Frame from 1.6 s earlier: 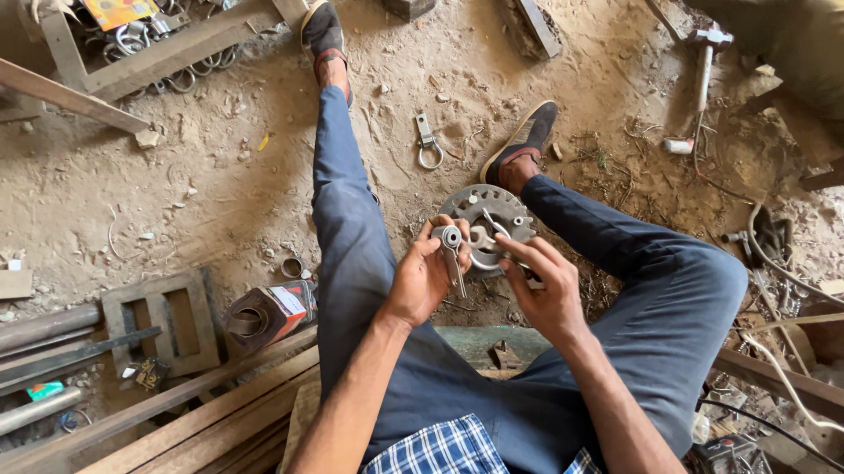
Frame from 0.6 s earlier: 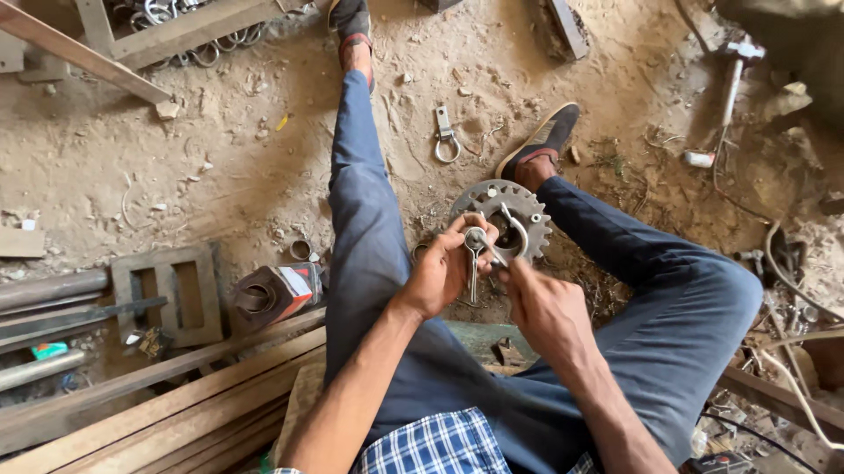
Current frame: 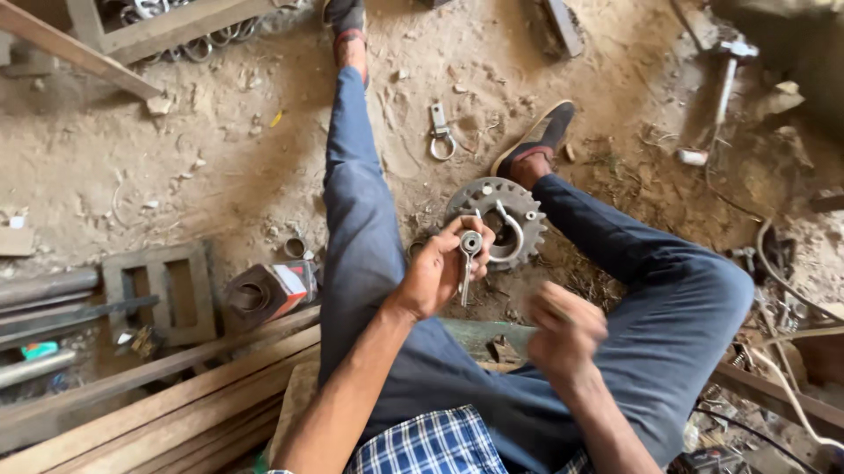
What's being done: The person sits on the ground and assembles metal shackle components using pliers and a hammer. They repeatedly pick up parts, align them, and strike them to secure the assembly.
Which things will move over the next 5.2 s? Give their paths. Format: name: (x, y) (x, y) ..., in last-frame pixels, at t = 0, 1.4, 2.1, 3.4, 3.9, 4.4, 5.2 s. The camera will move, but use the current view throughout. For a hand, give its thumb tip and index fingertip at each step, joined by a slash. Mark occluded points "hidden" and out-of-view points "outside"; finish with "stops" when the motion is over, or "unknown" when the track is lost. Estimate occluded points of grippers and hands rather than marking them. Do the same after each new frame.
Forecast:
folded metal strap with bushing: (468, 258) (465, 255) (473, 256) (474, 270) (475, 272) (475, 273) (512, 290)
steel wrench: (554, 311) (683, 377) (541, 272) (782, 427) (505, 286) (542, 289) (551, 239)
left hand: (457, 238)/(478, 231) (457, 235)/(472, 224) (468, 252)/(476, 226) (465, 272)/(477, 239) (472, 274)/(487, 245) (477, 272)/(490, 248) (513, 291)/(516, 257)
right hand: (549, 300)/(550, 297) (626, 335)/(608, 314) (554, 312)/(554, 308) (568, 329)/(570, 340) (555, 325)/(556, 324) (558, 329)/(563, 334) (534, 261)/(526, 265)

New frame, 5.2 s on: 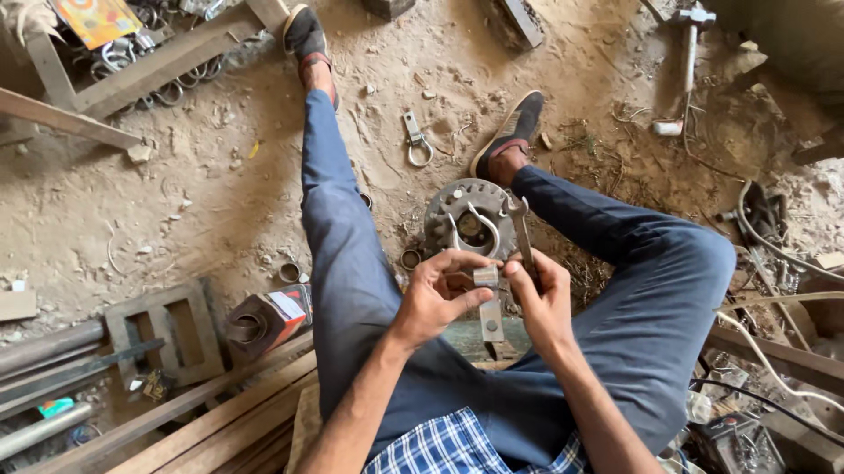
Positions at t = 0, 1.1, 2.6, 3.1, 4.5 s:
folded metal strap with bushing: (488, 295) (479, 286) (454, 251) stops
steel wrench: (522, 240) (518, 252) (499, 244) (527, 234) (635, 342)
left hand: (489, 296)/(488, 262) (481, 288)/(483, 253) (459, 257)/(448, 241) (460, 255)/(443, 253) (454, 273)/(443, 266)
right hand: (509, 263)/(501, 268) (498, 270)/(497, 267) (524, 279)/(521, 242) (535, 272)/(536, 241) (539, 312)/(538, 305)

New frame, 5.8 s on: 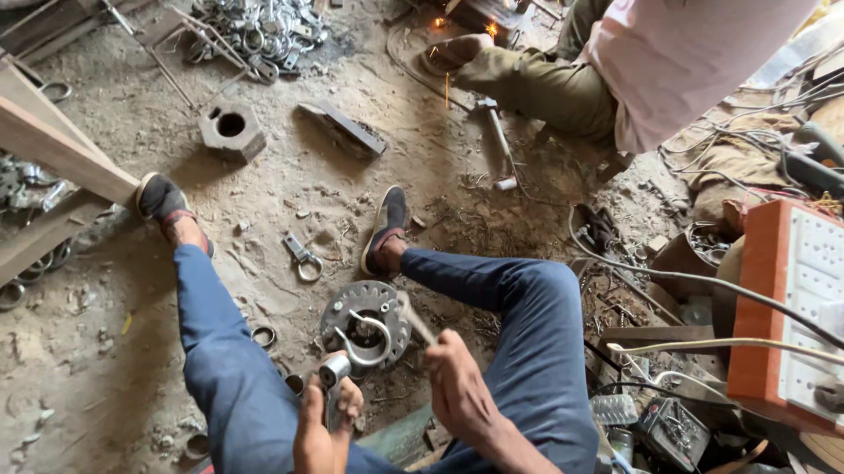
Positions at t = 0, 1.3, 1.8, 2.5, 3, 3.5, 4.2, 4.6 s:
folded metal strap with bushing: (332, 382) (299, 380) (296, 382) (296, 379) (296, 378) (295, 379) (299, 373) (306, 377)
steel wrench: (418, 323) (370, 349) (358, 352) (364, 329) stops
left hand: (310, 387)/(337, 361) (321, 363)/(314, 361) (324, 364)/(311, 360) (318, 367)/(310, 359) (322, 366)/(308, 355) (321, 367)/(309, 356) (276, 360)/(287, 349) (301, 369)/(299, 358)
right hand: (431, 364)/(429, 360) (398, 352)/(394, 338) (397, 353)/(393, 339) (402, 344)/(397, 333) (398, 348)/(392, 339) (401, 348)/(395, 336) (570, 375)/(583, 349) (557, 461)/(587, 424)

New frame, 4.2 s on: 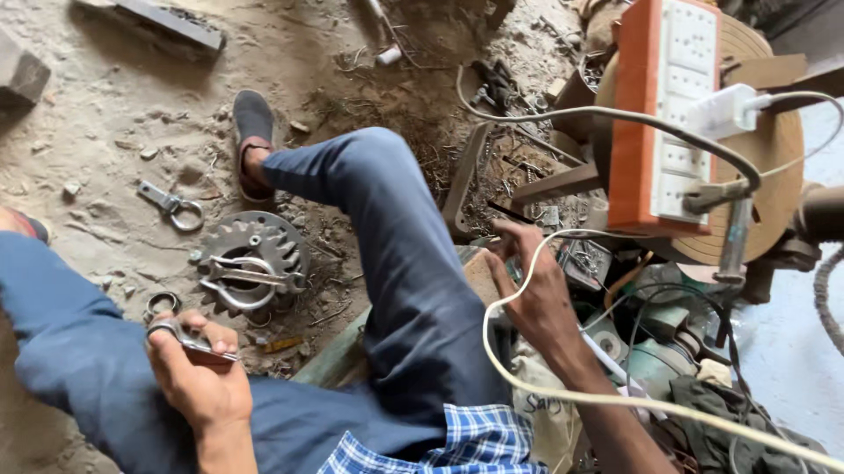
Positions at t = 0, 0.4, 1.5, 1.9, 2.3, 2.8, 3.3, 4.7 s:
folded metal strap with bushing: (189, 344) (187, 350) (257, 375) (254, 380) (242, 385) (265, 360) (325, 340) (303, 334)
ball-peen hammer: hidden hidden (336, 381) (321, 363) (321, 326) (486, 312) (409, 338) (528, 288)
left hand: (149, 339)/(165, 321) (174, 343)/(174, 331) (215, 339)/(251, 348) (218, 338)/(245, 354) (206, 357)/(241, 349) (281, 334)/(280, 326) (339, 320)/(347, 316) (315, 318)/(318, 313)
right hand: (485, 268)/(494, 238) (495, 344)/(518, 304) (358, 394)/(327, 355) (323, 372)/(317, 334) (343, 344)/(309, 293) (492, 339)/(481, 288) (429, 354)/(406, 307) (535, 314)/(529, 270)

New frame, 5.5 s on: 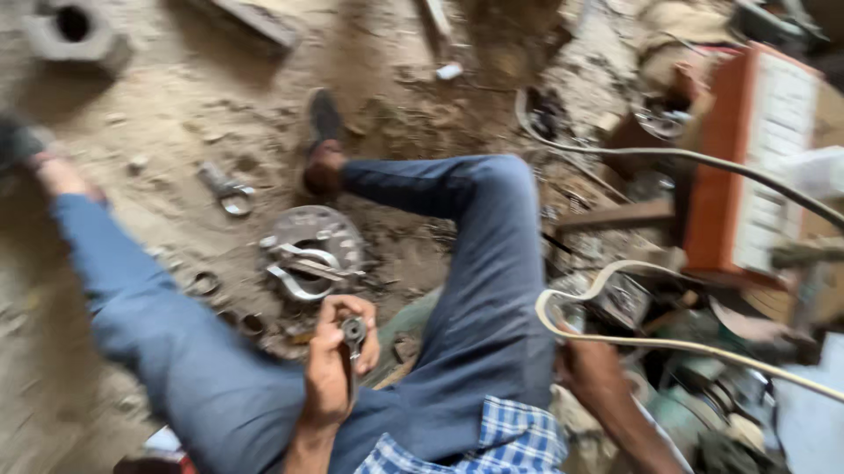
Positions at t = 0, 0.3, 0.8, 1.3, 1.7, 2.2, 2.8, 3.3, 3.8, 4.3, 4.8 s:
folded metal strap with bushing: (353, 342) (288, 342) (249, 330) (252, 329) (250, 334) (252, 331) (255, 329) (223, 292) (230, 266) (180, 276) (238, 362)
steel wrench: (316, 266) (316, 266) (316, 266) (304, 278) (293, 281) (334, 221) (323, 234) (253, 261) stops
small steel pin: (268, 242) (268, 242) (268, 242) (268, 242) (268, 242) (268, 242) (268, 242) (268, 242) (257, 244) (211, 239) (234, 318)
left hand: (341, 329)/(358, 315) (265, 327)/(269, 317) (231, 318)/(223, 303) (235, 317)/(240, 303) (230, 316)/(234, 303) (234, 313)/(237, 300) (238, 311)/(241, 300) (247, 269)/(229, 257) (257, 251)/(247, 250) (196, 243)/(196, 240) (192, 329)/(201, 321)
right hand: (559, 353)/(556, 337) (470, 319)/(457, 304) (319, 264)/(307, 242) (318, 313)/(328, 284) (328, 292)/(325, 274) (367, 230)/(369, 223) (357, 244)/(359, 234) (344, 229)/(336, 216) (338, 234)/(331, 221) (322, 271)/(311, 247) (302, 314)/(292, 300)

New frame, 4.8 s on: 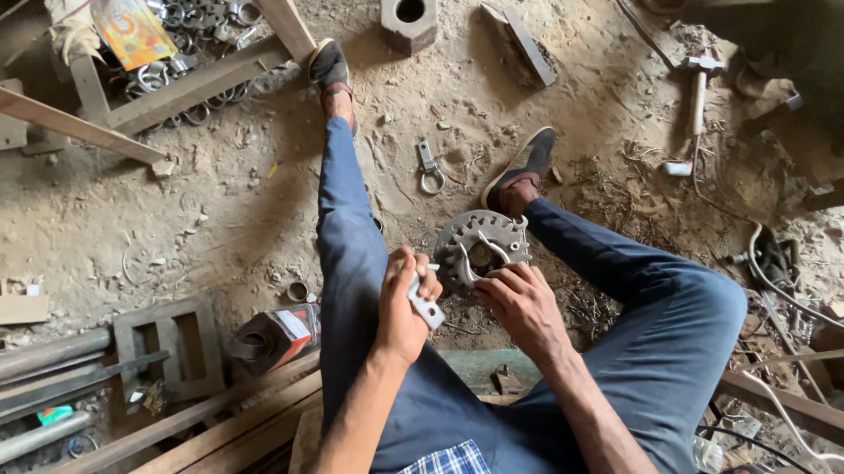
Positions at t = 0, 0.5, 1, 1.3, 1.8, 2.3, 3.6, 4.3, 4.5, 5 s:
folded metal strap with bushing: (422, 302) (454, 270) (480, 308) (494, 324) (493, 329) (481, 336) (452, 317) stops
U-shaped steel shackle: (484, 261) (495, 275) (516, 291) (514, 300) (494, 309) (478, 290) (445, 258) (450, 260) (454, 264) (465, 277)
small steel pin: (433, 267) hidden hidden hidden hidden hidden hidden (468, 295) (476, 300) hidden
left hand: (410, 257)/(414, 256) (460, 284)/(462, 250) (491, 322)/(501, 285) (508, 343)/(512, 314) (511, 348)/(510, 324) (487, 310)/(494, 318) (447, 275)/(456, 260) (456, 286)/(457, 268) (468, 295)/(463, 279) (472, 310)/(467, 288)
right hand: (476, 297)/(477, 281) (528, 262)/(516, 253) (539, 262)/(528, 255) (529, 278)/(514, 266) (511, 299)/(496, 285) (553, 271)/(516, 247) (500, 290)/(501, 280) (485, 309)/(482, 299) (492, 316)/(488, 310) (499, 333)/(496, 326)

